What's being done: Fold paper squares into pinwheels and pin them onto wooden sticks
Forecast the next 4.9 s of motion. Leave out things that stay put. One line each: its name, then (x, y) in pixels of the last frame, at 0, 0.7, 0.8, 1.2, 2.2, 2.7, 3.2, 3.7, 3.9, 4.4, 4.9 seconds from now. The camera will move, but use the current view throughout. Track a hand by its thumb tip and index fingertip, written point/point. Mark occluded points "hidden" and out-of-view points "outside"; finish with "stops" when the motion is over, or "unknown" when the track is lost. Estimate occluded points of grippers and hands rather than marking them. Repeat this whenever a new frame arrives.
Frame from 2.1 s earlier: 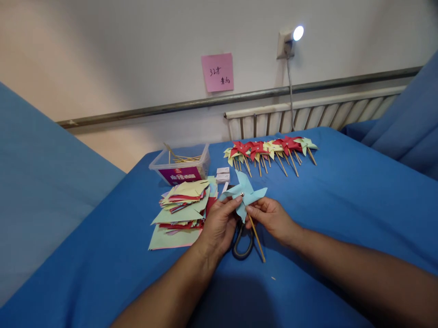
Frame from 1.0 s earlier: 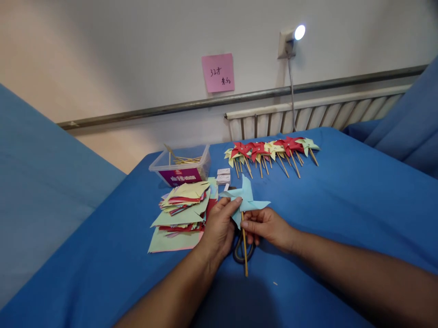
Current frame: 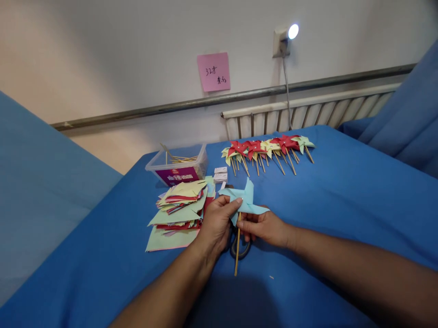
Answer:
left hand: (244, 198)/(237, 206) (238, 196)/(236, 200) (238, 197)/(236, 200) (240, 198)/(236, 199) (242, 199)/(238, 196) (241, 199)/(238, 200) (241, 200)/(239, 202) (242, 201)/(242, 201) (242, 201)/(243, 199) (243, 202)/(243, 200) (243, 202)/(244, 202)
right hand: (235, 225)/(241, 228) (241, 207)/(247, 201) (243, 203)/(247, 199) (240, 211)/(246, 199) (240, 213)/(247, 190) (242, 209)/(250, 185) (246, 205)/(248, 183) (246, 210)/(239, 205) (248, 210)/(240, 203) stops

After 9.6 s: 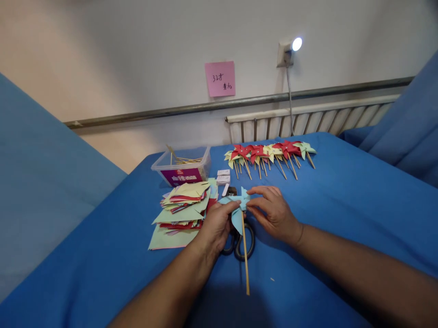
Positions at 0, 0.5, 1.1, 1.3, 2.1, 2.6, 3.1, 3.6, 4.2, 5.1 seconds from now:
light blue paper pinwheel on a wooden stick: (241, 205) (240, 206) (239, 204) (240, 205) (241, 206) (241, 206) (242, 205) (249, 206) stops
left hand: (244, 203)/(244, 202) (243, 202)/(243, 202) (242, 201)/(242, 200) (243, 200)/(243, 201) (246, 202)/(246, 201) (245, 201)/(245, 202) (246, 201)/(246, 201) (250, 204)/(250, 201) stops
right hand: (251, 208)/(248, 206) (249, 211)/(244, 207) (250, 212)/(247, 209) (250, 210)/(245, 207) (249, 209)/(247, 205) (250, 209)/(246, 206) (253, 202)/(251, 197) (256, 197)/(254, 201) (254, 202)/(253, 203) (254, 203)/(254, 205)

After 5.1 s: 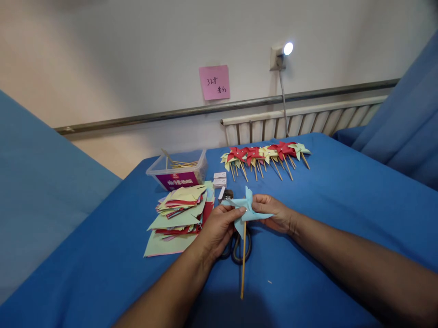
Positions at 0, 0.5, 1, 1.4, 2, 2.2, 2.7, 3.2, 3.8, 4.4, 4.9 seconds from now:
left hand: (247, 209)/(248, 206) (247, 207)/(244, 207) (242, 203)/(244, 206) (245, 202)/(247, 206) (247, 205)/(244, 209) (248, 207)/(245, 210) (241, 200)/(244, 207) (239, 200)/(243, 209) (233, 198)/(235, 207) (238, 199)/(236, 204) (235, 197)/(236, 208)
right hand: (250, 206)/(251, 208) (252, 197)/(244, 201) (249, 205)/(246, 199) (251, 204)/(248, 198) (249, 206)/(246, 198) (248, 208)/(247, 200) (248, 210)/(247, 202) (247, 216)/(242, 206) (248, 217)/(240, 208) (248, 215)/(241, 207) (249, 212)/(242, 206)

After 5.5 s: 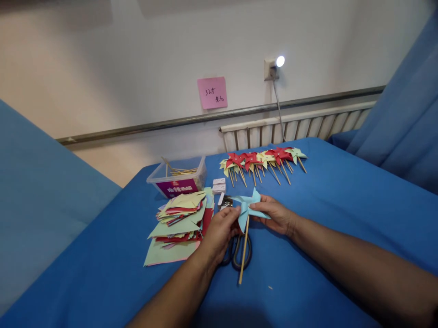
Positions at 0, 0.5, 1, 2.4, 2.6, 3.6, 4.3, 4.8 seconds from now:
light blue paper pinwheel on a wooden stick: (248, 209) (245, 217) (233, 207) (218, 197) (218, 197) (219, 198) (218, 194) (227, 182)
left hand: (241, 207)/(242, 215) (248, 215)/(242, 216) (235, 206)/(230, 206) (218, 197)/(214, 199) (218, 197)/(214, 198) (219, 198)/(215, 200) (215, 196)/(215, 197) (223, 201)/(224, 200)
right hand: (249, 208)/(247, 202) (245, 217)/(243, 209) (248, 203)/(246, 209) (235, 235)/(242, 234) (233, 236)/(240, 234) (233, 236)/(241, 235) (234, 236)/(241, 234) (237, 220)/(243, 222)

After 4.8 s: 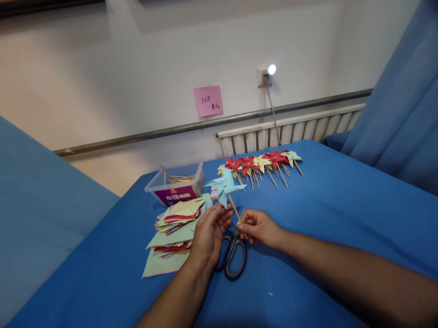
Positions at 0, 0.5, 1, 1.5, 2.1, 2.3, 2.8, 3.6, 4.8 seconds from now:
light blue paper pinwheel on a wooden stick: (225, 189) (234, 177) (286, 152) (287, 156) stops
left hand: (222, 207)/(223, 206) (235, 215)/(234, 210) (236, 216)/(236, 214) (236, 217)/(236, 214) (250, 229)/(250, 226) (252, 231)/(252, 228) (252, 235)/(253, 231) (247, 231)/(251, 231) (188, 209)/(186, 214)
right hand: (236, 226)/(243, 227) (242, 210)/(247, 215) (292, 177)/(292, 181) (296, 174)/(297, 179) (297, 176)/(299, 180) (298, 175)/(299, 178) (274, 196)/(273, 192) (238, 208)/(239, 208) (233, 218)/(231, 217)

